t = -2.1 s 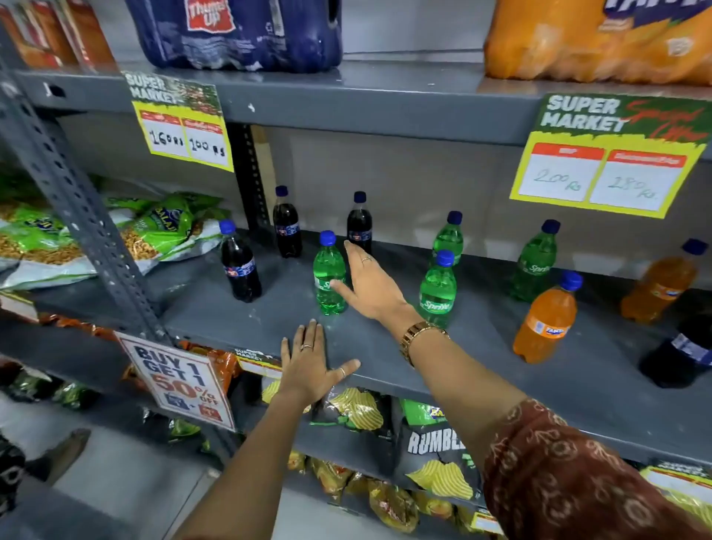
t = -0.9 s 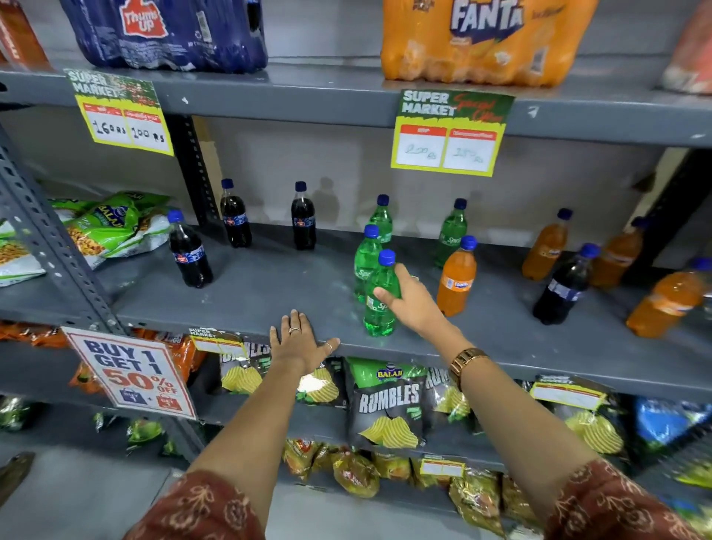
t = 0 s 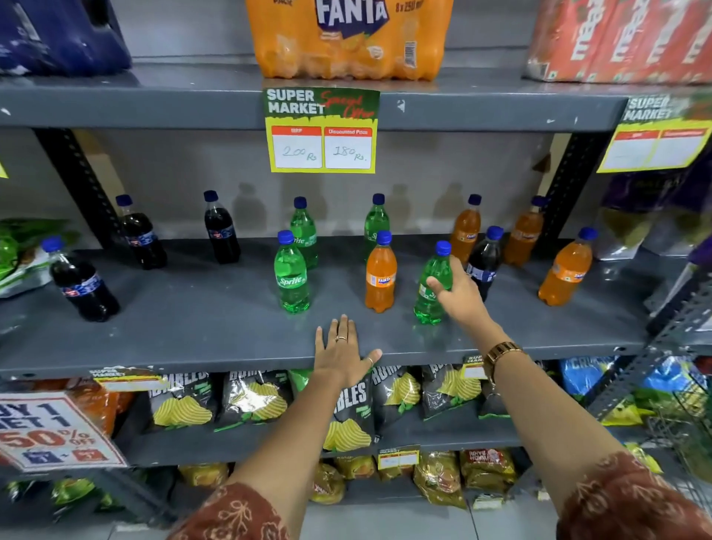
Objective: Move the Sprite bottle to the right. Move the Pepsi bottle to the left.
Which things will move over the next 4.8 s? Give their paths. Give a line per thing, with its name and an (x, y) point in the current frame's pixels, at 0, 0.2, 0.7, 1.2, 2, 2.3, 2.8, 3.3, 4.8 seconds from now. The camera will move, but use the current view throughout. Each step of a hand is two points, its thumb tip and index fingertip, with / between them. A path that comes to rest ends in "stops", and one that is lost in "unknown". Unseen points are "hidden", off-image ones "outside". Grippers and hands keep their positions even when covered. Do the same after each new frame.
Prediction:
green Sprite bottle: (434, 286) (426, 276) (417, 268) stops
dark Pepsi bottle: (483, 266) (483, 266) (483, 266) (482, 262) (449, 294) (388, 303) (274, 304) (202, 284) (196, 277)
left hand: (378, 347)/(349, 316) (378, 348)/(349, 315) (377, 347)/(349, 315) (377, 346)/(350, 315) (359, 346)/(339, 318) (304, 352)/(283, 324) (225, 348)/(189, 324) (207, 352)/(159, 325) (301, 339)/(272, 319)
right hand: (428, 279)/(438, 258) (420, 270)/(432, 248) (416, 260)/(436, 238) (473, 253)/(504, 237) (433, 287)/(462, 268) (374, 300)/(401, 277) (251, 305)/(279, 273) (180, 286)/(208, 256) (372, 244)/(385, 225)

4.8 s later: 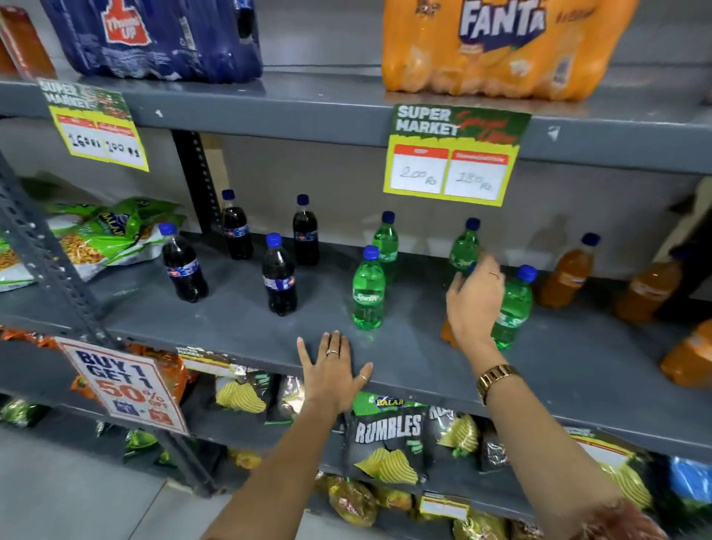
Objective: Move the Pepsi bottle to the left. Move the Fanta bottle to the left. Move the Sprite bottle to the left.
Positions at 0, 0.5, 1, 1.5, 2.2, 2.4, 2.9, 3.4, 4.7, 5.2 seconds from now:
green Sprite bottle: (513, 310) (513, 310) (513, 310) (513, 310) (513, 310) (513, 310) (513, 310) (513, 310) (470, 307) (468, 306)
orange Fanta bottle: (458, 313) (505, 348) (586, 336) (603, 325) (594, 323) (596, 325) stops
left hand: (370, 361)/(343, 332) (431, 370)/(404, 343) (502, 386)/(470, 346) (507, 392)/(470, 344) (507, 391)/(469, 344) (507, 391)/(469, 345) (508, 390)/(468, 342) (483, 389)/(431, 341) (465, 392)/(416, 343) (458, 391)/(410, 340)
right hand: (465, 275)/(483, 256) (519, 306)/(526, 282) (602, 298)/(612, 283) (617, 298)/(647, 287) (569, 350)/(600, 336) (570, 354)/(602, 338) (593, 362)/(634, 354) (513, 349)/(535, 346) (442, 339)/(465, 326) (455, 348)/(488, 327)

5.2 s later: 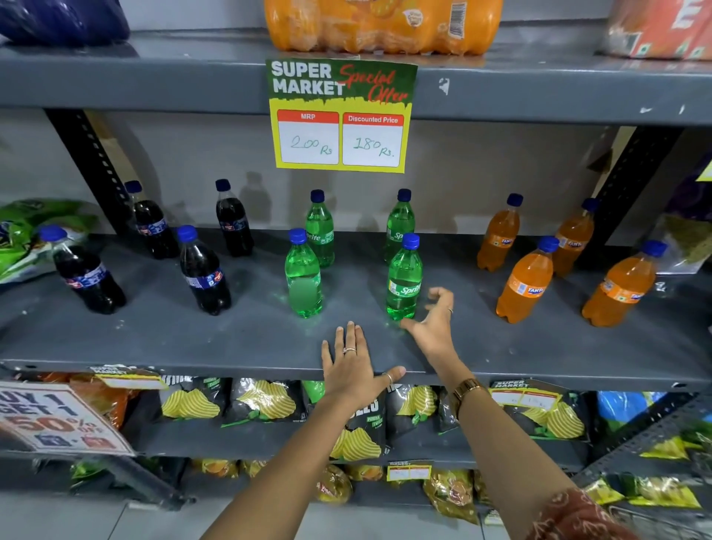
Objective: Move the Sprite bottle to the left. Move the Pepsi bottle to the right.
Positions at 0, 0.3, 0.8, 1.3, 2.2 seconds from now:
left hand: (400, 364)/(351, 320) (342, 363)/(288, 321) (241, 355)/(188, 321) (195, 359)/(146, 322) (192, 358)/(145, 320)
right hand: (395, 322)/(425, 296) (378, 332)/(390, 318) (284, 342)/(285, 331) (203, 319)/(230, 292) (206, 320)/(215, 294)

